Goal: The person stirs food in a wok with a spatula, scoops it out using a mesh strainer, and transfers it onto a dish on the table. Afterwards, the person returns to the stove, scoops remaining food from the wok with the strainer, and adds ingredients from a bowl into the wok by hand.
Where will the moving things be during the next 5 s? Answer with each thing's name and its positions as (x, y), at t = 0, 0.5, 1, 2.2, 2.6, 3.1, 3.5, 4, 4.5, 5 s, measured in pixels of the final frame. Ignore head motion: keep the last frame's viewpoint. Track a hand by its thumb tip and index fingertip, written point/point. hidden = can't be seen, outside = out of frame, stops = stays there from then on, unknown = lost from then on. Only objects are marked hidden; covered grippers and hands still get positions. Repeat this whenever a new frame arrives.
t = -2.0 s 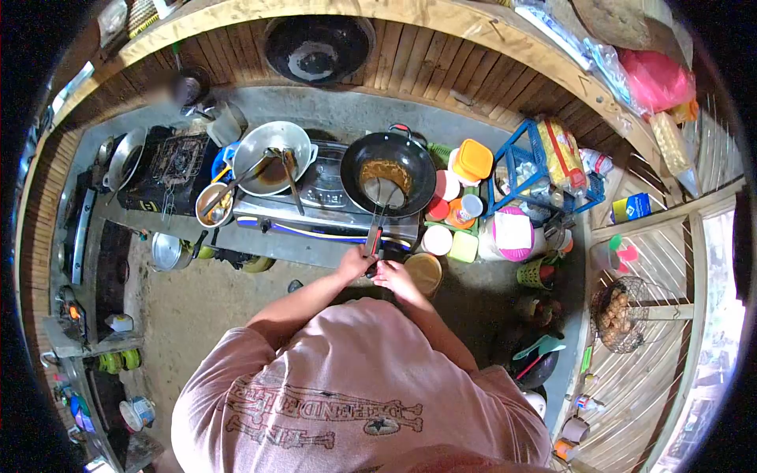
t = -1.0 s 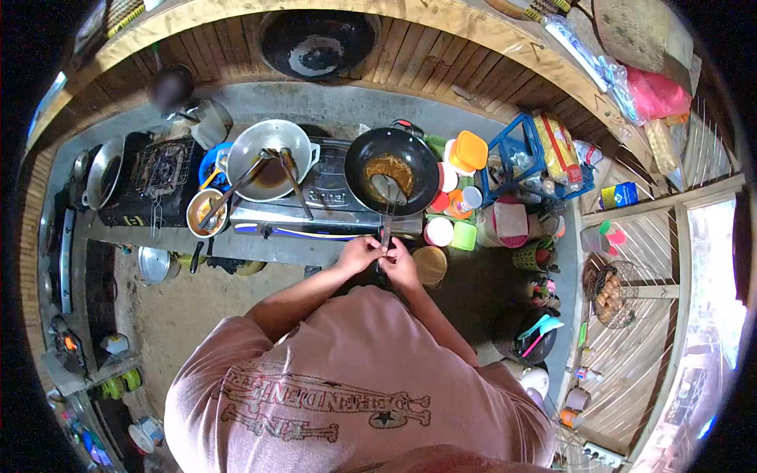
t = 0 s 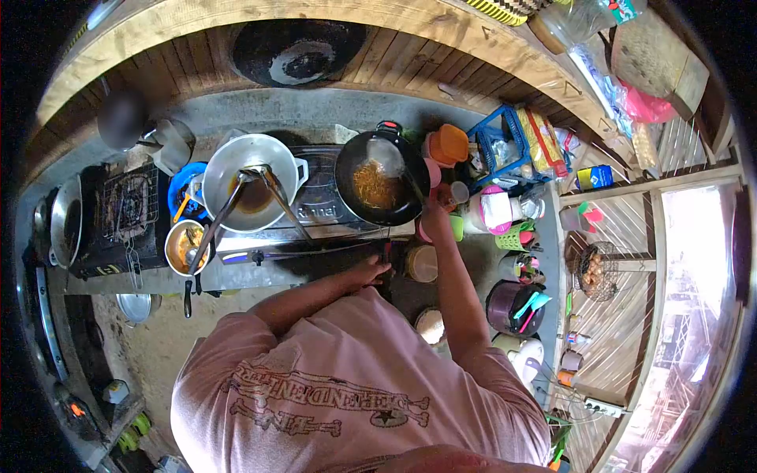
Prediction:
metal mesh strainer: (390, 162) (425, 168) (410, 162) (411, 154) (409, 158) (389, 177) (411, 161) (380, 193) (404, 157) (415, 172)
left hand: (391, 261)/(387, 260) (379, 255)/(378, 267) (373, 254)/(367, 264) (360, 252)/(352, 264) stops
right hand: (427, 208)/(425, 196) (464, 211)/(460, 196) (458, 196)/(453, 182) (456, 150)/(453, 145) (452, 152)/(451, 149) (449, 166)/(444, 161) (456, 147)/(457, 145) (441, 190)/(439, 193) (464, 166)/(461, 168) (463, 151)/(464, 150)

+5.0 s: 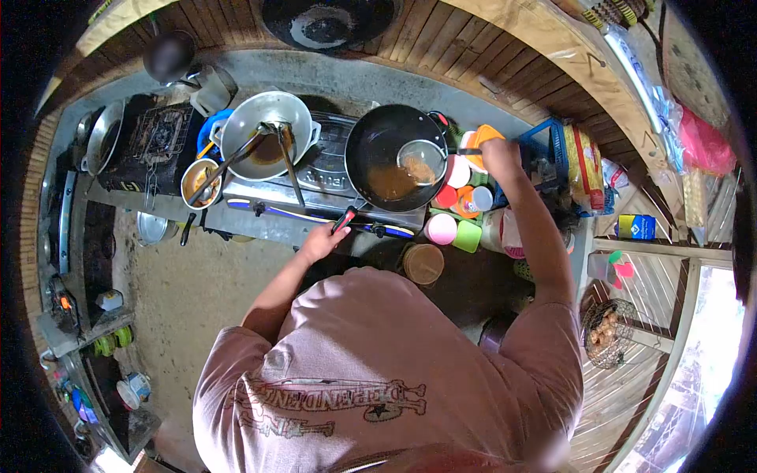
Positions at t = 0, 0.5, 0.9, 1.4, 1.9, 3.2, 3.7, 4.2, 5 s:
metal mesh strainer: (428, 160) (392, 167) (432, 138) (412, 179) (403, 145) (427, 140) (431, 180) (412, 185) (404, 186)
black wok with red handle: (396, 158) (396, 159) (397, 161) (397, 160) (395, 160) (408, 165) (411, 169) stops
left hand: (348, 228)/(336, 236) (347, 230)/(337, 234) (347, 228)/(334, 237) (348, 228)/(337, 237) (348, 229)/(336, 236) (368, 239)/(361, 249) (378, 251)/(377, 258) (380, 249)/(378, 259) (379, 256)/(376, 260)
right hand: (486, 149)/(488, 149) (456, 190)/(451, 190) (493, 146)/(493, 149) (477, 176)/(477, 177) (471, 173)/(466, 173) (471, 196)/(466, 197) (462, 237)/(460, 233) (448, 238)/(447, 239) (443, 234)/(441, 233)

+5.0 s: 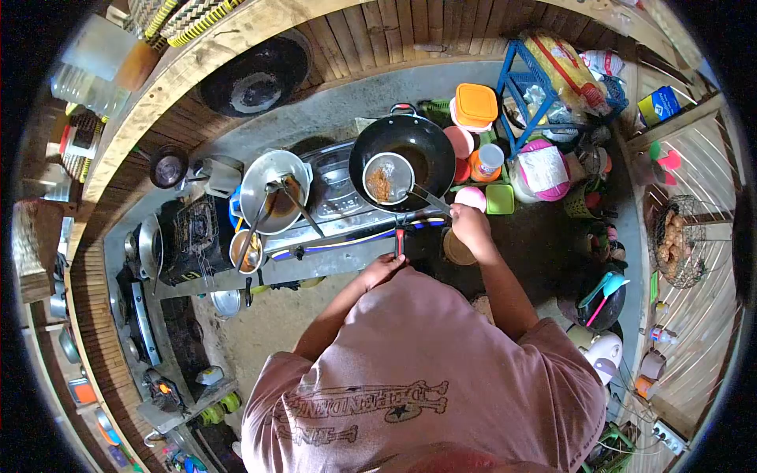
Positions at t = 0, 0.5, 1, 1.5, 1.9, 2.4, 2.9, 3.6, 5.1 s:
metal mesh strainer: (395, 181) (396, 177) (418, 151) (412, 171) (381, 169) (397, 155) (405, 159) (400, 168) (415, 176)
left hand: (403, 253)/(407, 258) (402, 254)/(405, 262) (386, 254)/(391, 259) (385, 246)/(389, 258) (383, 246)/(383, 259) (381, 245)/(388, 256) (380, 249)/(387, 255) (349, 247)/(363, 253) (362, 253)/(365, 254)
right hand: (453, 209)/(452, 208) (455, 205)/(454, 203) (475, 197)/(473, 194) (470, 182)/(470, 181) (442, 177)/(441, 181) (461, 186)/(457, 187) (464, 197)/(462, 197) (458, 205)/(455, 203) (457, 229)/(455, 227)

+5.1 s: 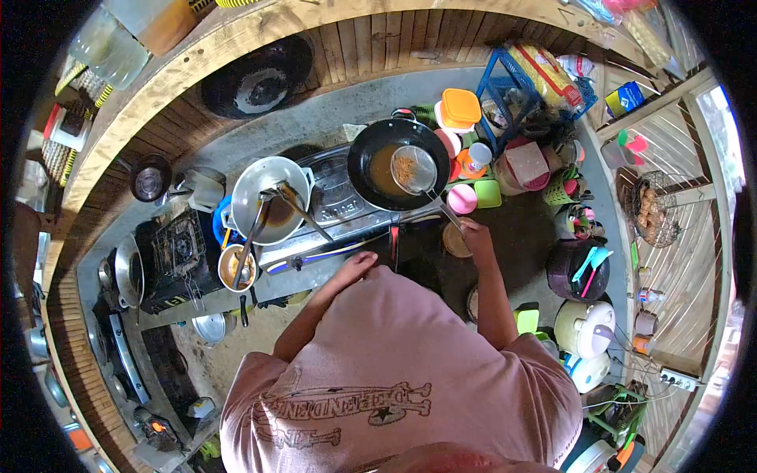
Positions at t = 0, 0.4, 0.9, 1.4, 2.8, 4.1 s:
metal mesh strainer: (418, 175) (415, 173) (412, 171) (410, 168) (411, 161) (365, 158)
metal spatula with dark handle: (305, 214) (305, 214) (305, 214) (305, 214) (305, 214) (255, 236)
left hand: (375, 253)/(376, 255) (382, 252)/(382, 254) (376, 252)/(376, 252) (378, 249)/(378, 253) (346, 268)/(355, 275) (265, 265)/(272, 266)
right hand: (462, 221)/(459, 220) (461, 219)/(458, 216) (461, 215)/(458, 213) (459, 212)/(456, 209) (456, 195)/(455, 194) (404, 210)/(400, 208)

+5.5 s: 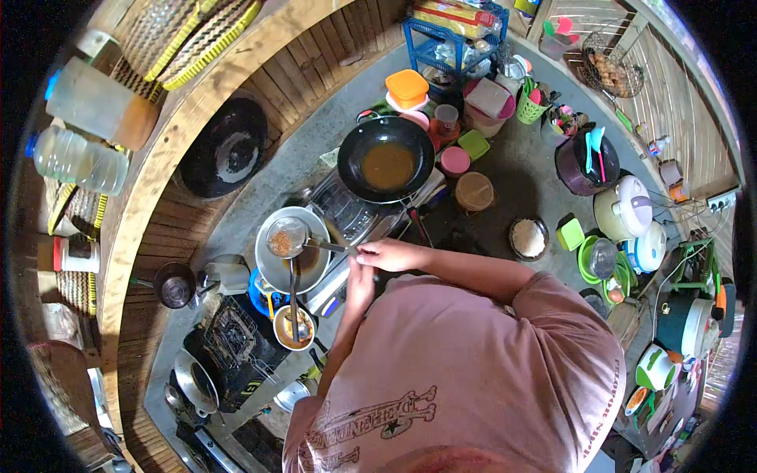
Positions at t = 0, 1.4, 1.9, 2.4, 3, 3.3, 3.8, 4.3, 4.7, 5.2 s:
metal spatula with dark handle: hidden (406, 145) (430, 151) (412, 147) (389, 179) (387, 182) (403, 181) (399, 185) stops
left hand: (367, 257)/(366, 252) (425, 233)/(423, 242) (436, 239)/(429, 240) (426, 267)/(422, 261) (390, 297)/(390, 293) (385, 298)/(386, 295) (398, 281)/(401, 279) (418, 231)/(427, 239) (416, 223)/(420, 231) (416, 227)/(421, 232)
right hand: (360, 254)/(362, 251) (433, 134)/(432, 136) (465, 148)/(459, 147) (447, 162)/(436, 150) (422, 196)/(419, 187) (409, 195)/(409, 193) (418, 208)/(422, 198) (480, 243)/(487, 230) (517, 276)/(517, 269) (533, 270)/(531, 269)

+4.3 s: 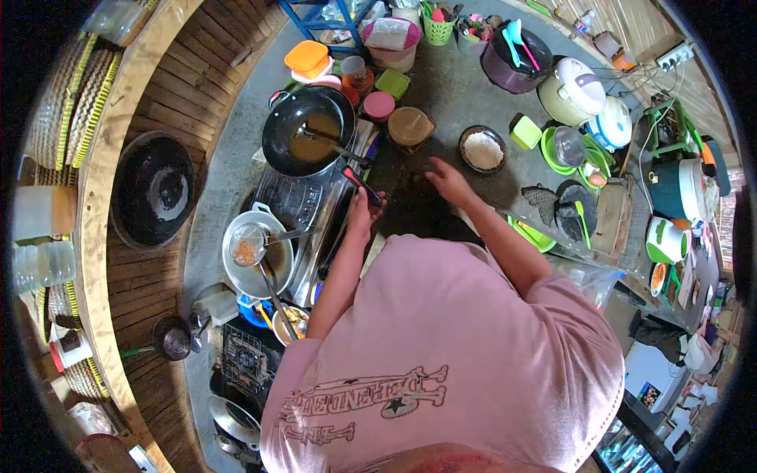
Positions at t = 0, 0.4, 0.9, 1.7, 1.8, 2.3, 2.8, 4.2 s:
dark bowl of white ingredients: (481, 149) (481, 149) (481, 149) (477, 154) (477, 154) (480, 146) (462, 140) (331, 231)
left hand: (360, 185)/(374, 189) (357, 178)/(365, 184) (359, 181)/(367, 185) (406, 187)/(404, 190) (415, 181)/(414, 185) (448, 139)/(455, 143) (420, 158)/(431, 147) (297, 253)/(307, 231)
right hand: (428, 171)/(431, 156) (483, 191)/(481, 184) (500, 180)/(498, 181) (491, 161)/(493, 160) (491, 160)/(494, 159) (498, 148)/(496, 144) (482, 143)/(470, 127) (322, 217)/(317, 212)

